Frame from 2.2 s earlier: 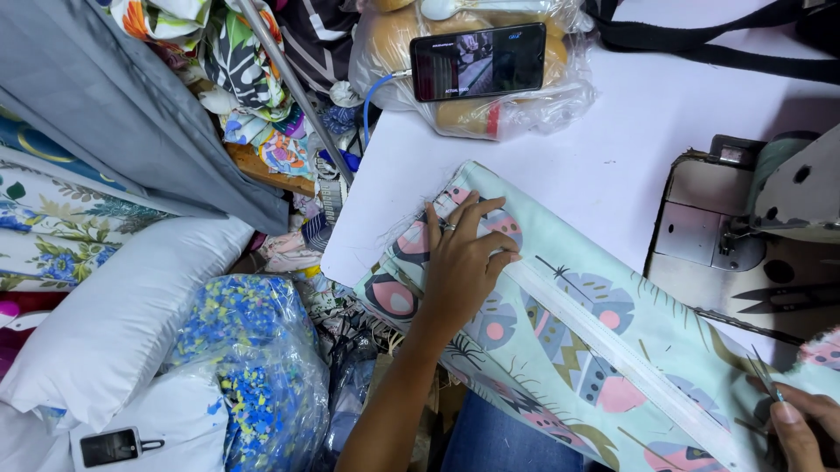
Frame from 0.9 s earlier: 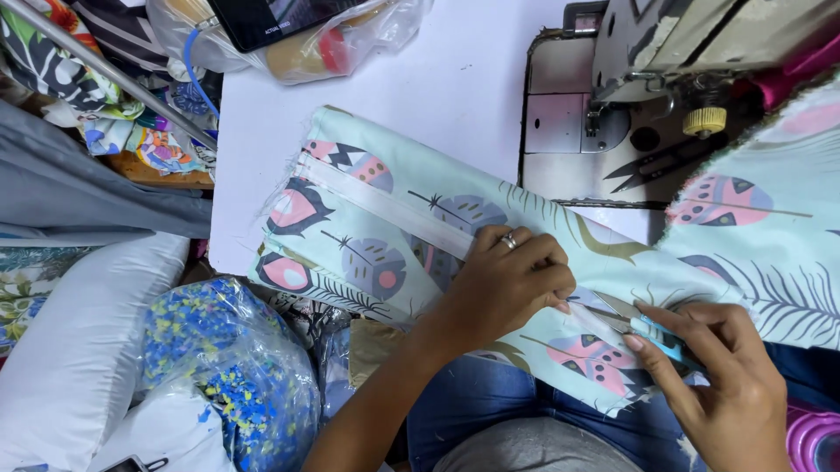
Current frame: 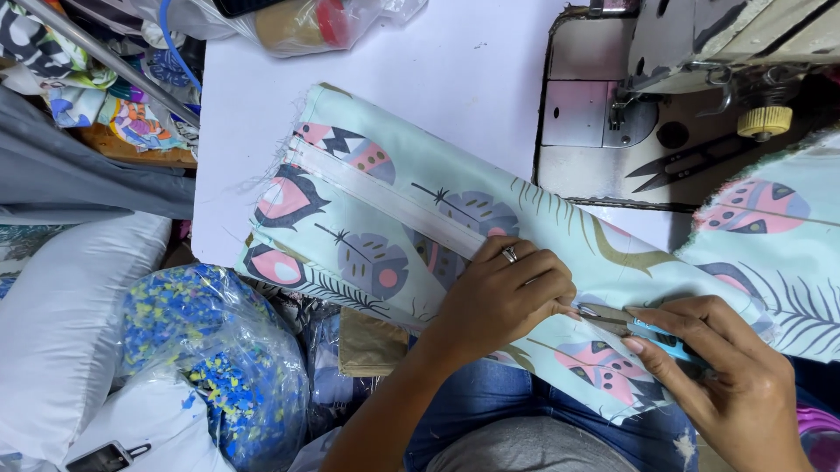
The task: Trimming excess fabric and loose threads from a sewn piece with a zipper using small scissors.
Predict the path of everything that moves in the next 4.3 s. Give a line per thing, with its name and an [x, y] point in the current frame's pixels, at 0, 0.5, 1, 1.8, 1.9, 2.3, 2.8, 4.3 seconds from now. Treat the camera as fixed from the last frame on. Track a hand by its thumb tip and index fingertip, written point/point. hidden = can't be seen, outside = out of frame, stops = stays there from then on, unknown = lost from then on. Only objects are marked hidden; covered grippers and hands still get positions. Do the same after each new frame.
left hand: [561, 278]/[558, 293] [576, 292]/[559, 293] [577, 311]/[553, 284] [576, 311]/[554, 284] [577, 311]/[556, 284] [579, 311]/[556, 284] [583, 314]/[556, 290] [591, 322]/[559, 282]

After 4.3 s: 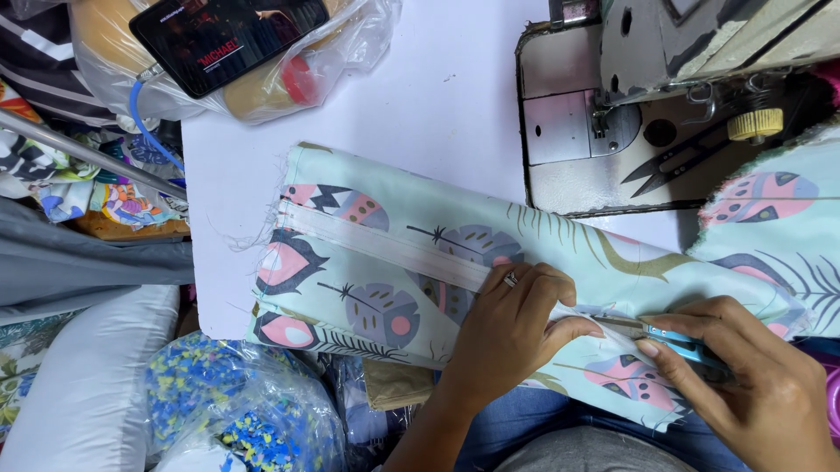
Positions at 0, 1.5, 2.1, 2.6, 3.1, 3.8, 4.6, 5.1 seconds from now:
blue-handled thread snips: [652, 334] [638, 338] [644, 337] [637, 334] [637, 336] [639, 337] [733, 284] [801, 272]
mint feather-print fabric with white zipper: [512, 282] [514, 286] [517, 284] [521, 285] [522, 287] [522, 286] [523, 291] [542, 302]
left hand: [604, 334]/[563, 300] [597, 333]/[571, 305] [608, 333]/[571, 304] [603, 331]/[573, 304] [606, 330]/[573, 307] [608, 333]/[573, 306] [606, 343]/[613, 303] [617, 353]/[623, 312]
right hand: [646, 348]/[652, 323] [631, 356]/[637, 322] [634, 349]/[640, 324] [627, 349]/[637, 320] [627, 349]/[636, 323] [631, 352]/[640, 323] [728, 294]/[722, 270] [826, 280]/[788, 265]

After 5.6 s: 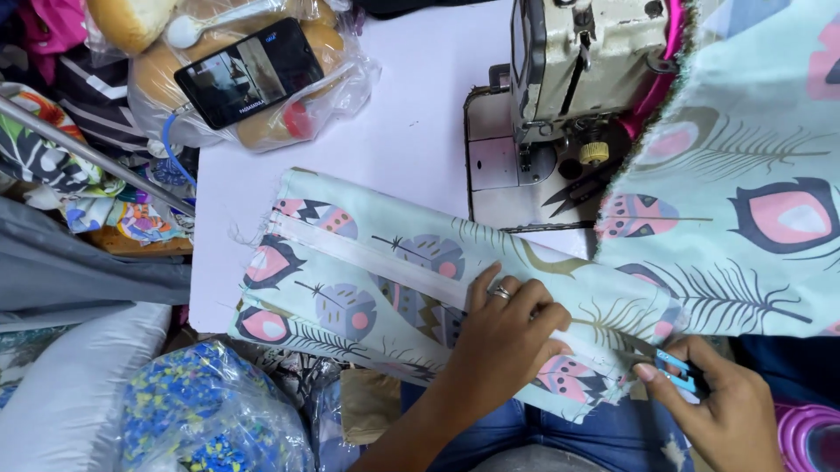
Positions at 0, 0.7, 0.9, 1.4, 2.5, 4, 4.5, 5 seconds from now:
blue-handled thread snips: [663, 363] [653, 371] [644, 365] [642, 364] [637, 364] [626, 363] [626, 362] [641, 371]
left hand: [566, 351]/[553, 331] [577, 319]/[575, 335] [570, 314]/[574, 341] [582, 321]/[578, 346] [573, 336]/[576, 307] [575, 340]/[568, 307] [574, 341]/[565, 301] [560, 346]/[560, 316]
right hand: [646, 372]/[665, 377] [643, 385]/[677, 376] [633, 377]/[669, 368] [630, 376]/[674, 373] [625, 372]/[663, 377] [614, 371]/[655, 377] [611, 367]/[656, 380] [624, 371]/[668, 385]

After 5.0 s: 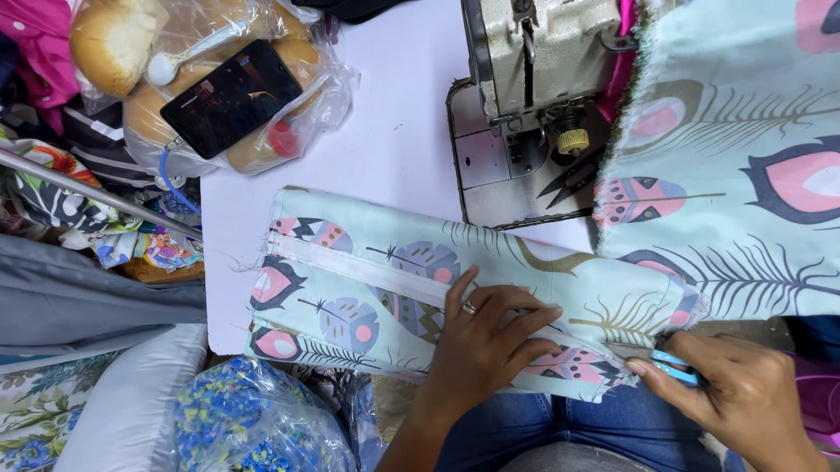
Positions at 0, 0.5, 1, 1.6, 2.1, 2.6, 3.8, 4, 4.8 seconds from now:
blue-handled thread snips: [656, 362] [632, 362] [630, 347] [640, 347] [632, 345] [647, 349] [635, 342] stops
mint feather-print fabric with white zipper: [472, 298] [469, 294] [466, 289] [467, 288] [464, 288] stops
left hand: [561, 343]/[557, 313] [552, 313]/[548, 323] [551, 308]/[545, 317] [551, 310]/[546, 318] [554, 313]/[539, 297] [556, 316]/[536, 295] [555, 318]/[524, 296] stops
right hand: [638, 363]/[687, 375] [610, 374]/[675, 375] [615, 355]/[671, 356] [620, 349]/[670, 354] [621, 358]/[667, 349] [629, 359]/[670, 355] [622, 352]/[659, 340] [624, 354]/[659, 344] [623, 351]/[661, 349]

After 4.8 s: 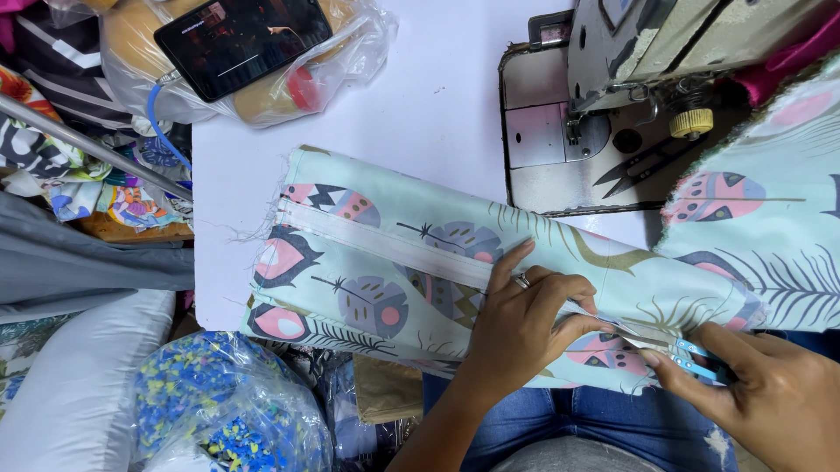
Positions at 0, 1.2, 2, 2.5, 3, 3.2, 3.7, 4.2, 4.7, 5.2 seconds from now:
blue-handled thread snips: [673, 349] [661, 345] [660, 341] [662, 344] [656, 341] [658, 343] [677, 357] [651, 346] [657, 344] [639, 341]
left hand: [610, 321]/[581, 295] [607, 322]/[585, 297] [582, 319]/[574, 283] [582, 314]/[572, 287] [583, 312]/[571, 294] [584, 314]/[571, 301] stops
right hand: [658, 354]/[697, 353] [648, 355]/[690, 348] [644, 350]/[690, 342] [647, 348]/[694, 354] [644, 356]/[686, 348] [640, 358]/[689, 351] [654, 362]/[709, 376] [636, 358]/[684, 353] [639, 353]/[690, 357] [624, 352]/[664, 336]

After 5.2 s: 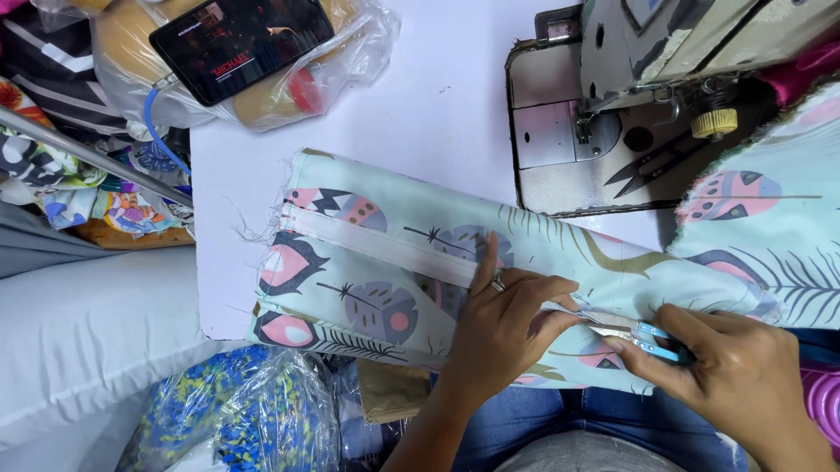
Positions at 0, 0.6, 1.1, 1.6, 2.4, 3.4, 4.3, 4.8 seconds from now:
blue-handled thread snips: [638, 334] [640, 333] [684, 291] [746, 270] [674, 320] [632, 338] [613, 325] [614, 325]
mint feather-print fabric with white zipper: [507, 281] [506, 281] [497, 284] [491, 290] [494, 295] [524, 283] [516, 276] [517, 276]
left hand: [583, 315]/[569, 288] [581, 316]/[561, 291] [471, 260]/[415, 199] [344, 259]/[289, 231] [389, 281]/[367, 246] [540, 297]/[533, 323] [538, 295]/[531, 310] [538, 295]/[532, 307]
right hand: [624, 346]/[664, 329] [625, 338]/[663, 335] [656, 300]/[704, 323] [715, 267]/[718, 312] [655, 329]/[688, 315] [613, 347]/[666, 342] [592, 333]/[644, 336] [594, 330]/[642, 334]

